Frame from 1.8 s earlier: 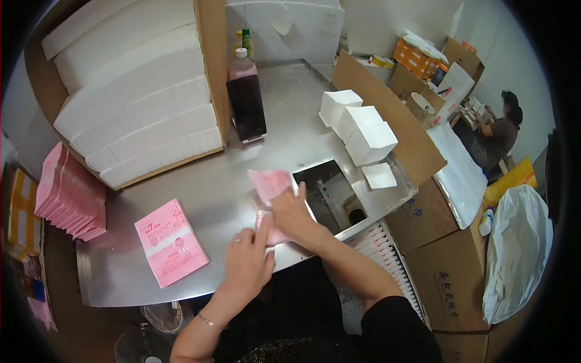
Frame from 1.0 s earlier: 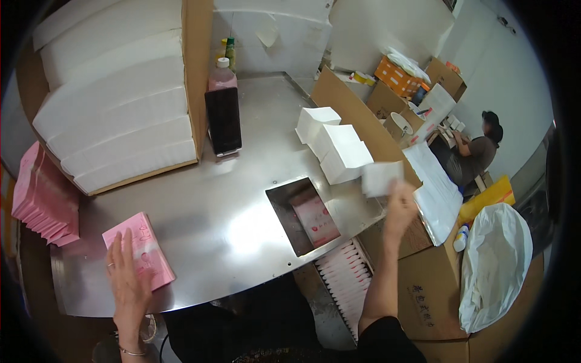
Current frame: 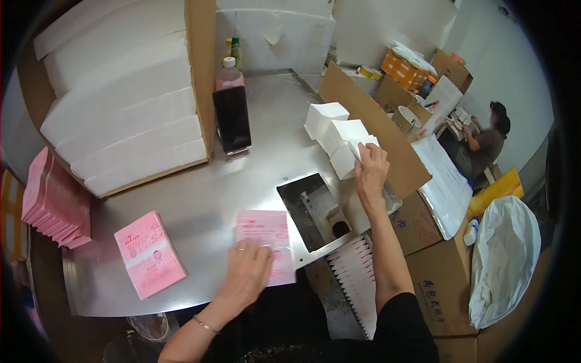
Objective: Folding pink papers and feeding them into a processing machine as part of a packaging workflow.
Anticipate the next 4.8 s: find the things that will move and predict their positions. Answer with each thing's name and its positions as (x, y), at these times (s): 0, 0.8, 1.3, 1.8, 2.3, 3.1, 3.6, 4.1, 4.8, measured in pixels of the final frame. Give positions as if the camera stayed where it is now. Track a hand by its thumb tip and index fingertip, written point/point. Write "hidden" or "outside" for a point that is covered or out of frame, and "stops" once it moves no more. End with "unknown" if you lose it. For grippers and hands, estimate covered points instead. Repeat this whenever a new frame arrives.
pink printed wrapper: (265, 247) (258, 237) (246, 239) (250, 245) (267, 221) (327, 219) hidden hidden hidden
pink printed wrapper: (150, 254) (150, 254) (150, 254) (150, 254) (150, 254) (229, 242) (248, 241) (249, 244) (266, 243)
stack of white tissues: (351, 158) (353, 159) (355, 187) stops
left hand: (272, 259)/(269, 257) (265, 258)/(258, 235) (267, 260)/(242, 242) (254, 263)/(245, 251) (248, 270)/(246, 238) (231, 261)/(233, 250) (258, 259)/(250, 233) (270, 267)/(245, 242) (254, 270)/(250, 237)
right hand: (359, 159)/(362, 145) (353, 165)/(363, 146) (367, 172)/(371, 165) (367, 191)/(366, 175) (266, 225)/(264, 212) (366, 188)/(366, 178) (258, 264)/(254, 251) (359, 188)/(360, 186) (266, 281)/(257, 266)

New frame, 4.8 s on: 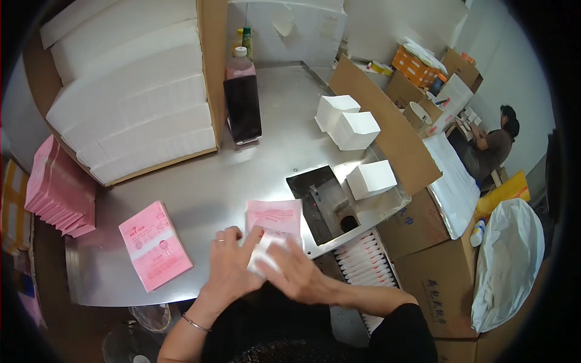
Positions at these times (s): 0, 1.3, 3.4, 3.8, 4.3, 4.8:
pink printed wrapper: (155, 245) (272, 235) (333, 210) (333, 210) hidden hidden
pink printed wrapper: hidden (158, 246) (156, 243) (270, 238) (271, 230) (280, 237)
left hand: (260, 262)/(257, 228) (273, 265)/(259, 230) (150, 264)/(152, 256) (268, 264)/(267, 236) (265, 252)/(261, 227) (278, 263)/(272, 244)
right hand: (272, 273)/(263, 258) (277, 247)/(274, 233) (360, 176)/(366, 174) (295, 250)/(285, 238) (351, 180)/(362, 169) (361, 188)/(359, 170)

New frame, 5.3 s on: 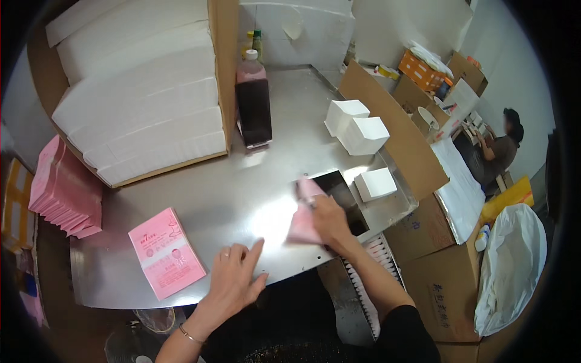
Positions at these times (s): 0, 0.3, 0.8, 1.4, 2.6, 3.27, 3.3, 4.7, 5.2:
pink printed wrapper: (307, 212) (333, 211) hidden hidden hidden hidden hidden hidden hidden
pink printed wrapper: (166, 252) (166, 252) (286, 244) (262, 233) (349, 229) (349, 229) (349, 229) hidden hidden
pink printed wrapper: hidden hidden (166, 253) (166, 253) (166, 253) (282, 235) (281, 235) (311, 214) (358, 219)
stack of white tissues: (375, 184) (375, 184) (375, 184) (375, 184) (375, 184) (375, 184) (375, 184) (375, 184) (354, 197)
left hand: (258, 274)/(263, 244) (158, 277)/(159, 262) (279, 267)/(285, 246) (272, 251)/(265, 225) (223, 282)/(225, 275) (276, 270)/(271, 242) (274, 269)/(264, 238) (273, 278)/(274, 251) (166, 275)/(162, 253)
right hand: (309, 210)/(310, 201) (354, 190)/(358, 181) (337, 210)/(338, 192) (361, 189)/(368, 181) (336, 203)/(337, 197) (301, 260)/(293, 245) (286, 280)/(276, 266) (305, 210)/(303, 203) (357, 205)/(361, 196)

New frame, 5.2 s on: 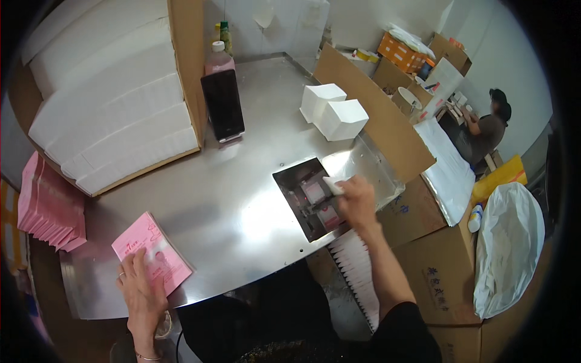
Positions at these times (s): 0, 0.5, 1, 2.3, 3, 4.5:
pink printed wrapper: (151, 254) (147, 253) (252, 238) (254, 236) (252, 239) (270, 241)
stack of white tissues: (320, 101) (320, 101) (320, 101) (348, 141) stops
stack of white tissues: (335, 186) (371, 173) (364, 164) hidden hidden hidden
left hand: (153, 280)/(145, 258) (149, 272)/(149, 267) (248, 263)/(254, 255) (255, 257)/(255, 252) (254, 253)/(252, 250) (266, 259)/(260, 239)
right hand: (342, 193)/(346, 184) (364, 177)/(367, 170) (363, 168)/(361, 156) (363, 123)/(361, 116) (362, 169)/(368, 172) (364, 178)/(364, 162)

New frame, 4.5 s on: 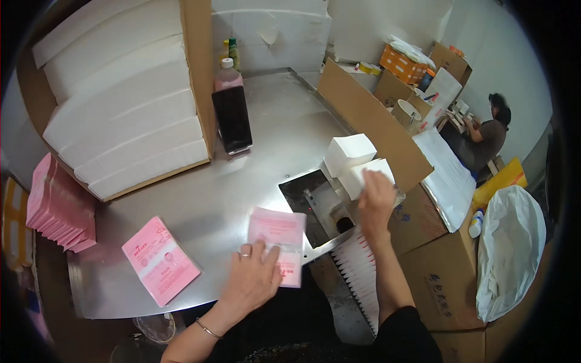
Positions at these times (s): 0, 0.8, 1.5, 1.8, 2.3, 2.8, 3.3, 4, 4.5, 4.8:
pink printed wrapper: (276, 247) (297, 207) (327, 207) (327, 207) hidden hidden hidden hidden hidden hidden
pink printed wrapper: (161, 260) (161, 260) (161, 260) (156, 255) (270, 241) (255, 240) (271, 240) (277, 248) (296, 211) (323, 215)
left hand: (272, 264)/(266, 246) (230, 276)/(229, 267) (173, 281)/(177, 267) (154, 269)/(155, 262) (266, 276)/(261, 247) (263, 255)/(254, 230) (275, 261)/(262, 244) (274, 268)/(272, 249) (259, 278)/(257, 255) (176, 279)/(175, 267)
right hand: (365, 188)/(365, 173) (300, 215)/(299, 212) (347, 197)/(348, 187) (363, 178)/(366, 177) (280, 289)/(268, 274) (357, 187)/(364, 174) (365, 181)/(368, 175) (358, 193)/(357, 176) (299, 208)/(298, 197) (355, 183)/(356, 171)

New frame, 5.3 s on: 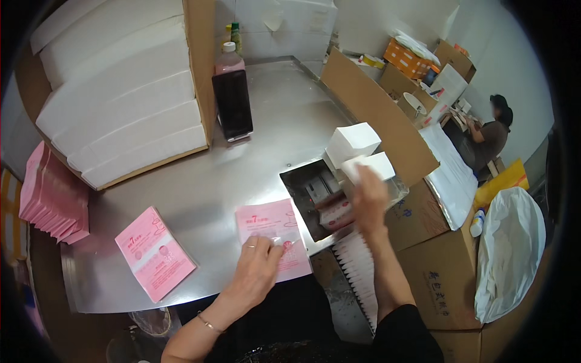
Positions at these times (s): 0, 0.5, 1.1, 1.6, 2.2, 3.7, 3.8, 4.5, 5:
pink printed wrapper: (272, 240) (266, 237) (264, 235) (273, 232) (325, 202) hidden hidden hidden hidden
pink printed wrapper: (154, 253) (154, 253) (154, 253) (154, 253) (154, 253) (270, 225) (269, 227) (267, 236) (306, 199)
left hand: (273, 262)/(281, 250) (261, 257)/(259, 231) (281, 255)/(260, 232) (259, 264)/(255, 227) (174, 274)/(171, 266) (284, 245)/(276, 222) (283, 244)/(276, 220) (260, 266)/(253, 238) (237, 286)/(242, 278)
right hand: (357, 186)/(357, 170) (306, 223)/(306, 214) (368, 174)/(369, 175) (276, 279)/(262, 265) (344, 186)/(349, 172) (374, 170)/(376, 170) (376, 170)/(378, 173) (285, 266)/(274, 251) (315, 204)/(315, 200)

